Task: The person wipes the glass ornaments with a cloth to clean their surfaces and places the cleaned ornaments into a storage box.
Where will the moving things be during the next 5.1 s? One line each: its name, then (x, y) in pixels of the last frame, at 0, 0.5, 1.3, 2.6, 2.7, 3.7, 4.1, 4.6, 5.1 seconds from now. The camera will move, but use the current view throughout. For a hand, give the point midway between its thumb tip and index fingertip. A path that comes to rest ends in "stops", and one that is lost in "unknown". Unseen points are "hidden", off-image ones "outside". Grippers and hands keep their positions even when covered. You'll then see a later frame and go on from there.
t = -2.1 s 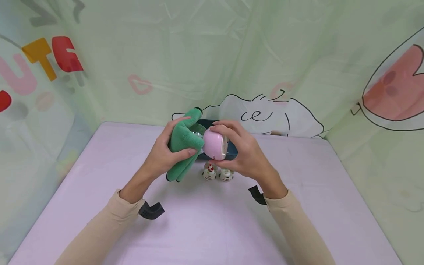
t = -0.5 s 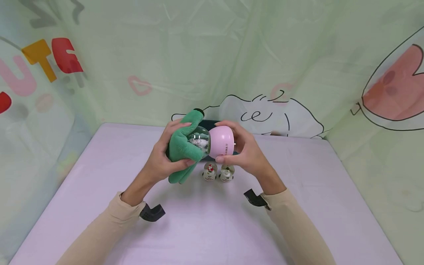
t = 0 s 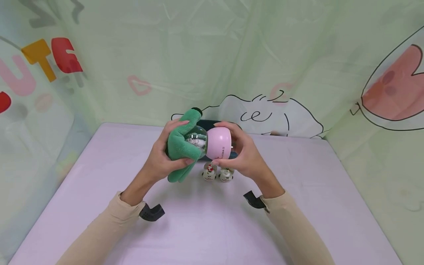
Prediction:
right hand: (224, 144) (222, 147) (219, 147) (225, 141) (225, 141) (217, 145) (214, 146) (217, 148) (221, 146)

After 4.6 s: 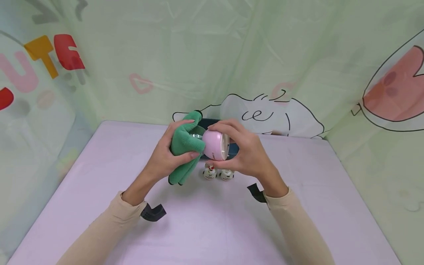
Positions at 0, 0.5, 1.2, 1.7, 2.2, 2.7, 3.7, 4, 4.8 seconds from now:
left hand: (205, 138) (207, 145) (209, 149) (209, 146) (205, 141) (205, 139) (204, 140) (204, 141) (200, 142)
right hand: (219, 147) (223, 145) (228, 142) (226, 143) (222, 146) (219, 148) (226, 151) (227, 149) (227, 144)

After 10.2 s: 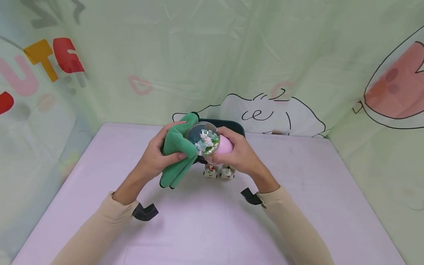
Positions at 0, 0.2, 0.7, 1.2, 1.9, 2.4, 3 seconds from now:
green cleaning cloth: (178, 149) (180, 149) (181, 148) (174, 152) (160, 159) (154, 162) (146, 165)
large snow globe with pink base: (209, 142) (210, 143) (209, 145) (210, 139) (206, 129) (201, 124) (200, 122)
left hand: (196, 138) (199, 137) (199, 138) (191, 141) (178, 148) (172, 151) (165, 154)
right hand: (219, 148) (216, 150) (216, 141) (220, 134) (212, 122) (207, 118) (208, 117)

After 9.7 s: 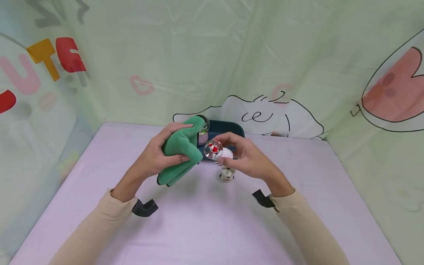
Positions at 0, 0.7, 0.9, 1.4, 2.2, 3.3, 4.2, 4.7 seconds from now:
green cleaning cloth: (181, 150) (187, 150) stops
small Santa snow globe: (217, 152) (211, 147) (211, 144) (209, 143) (207, 142) stops
left hand: (200, 142) (207, 142) (210, 142) (209, 142) (208, 140) (210, 141) (210, 139) (209, 138)
right hand: (225, 152) (221, 149) (220, 147) stops

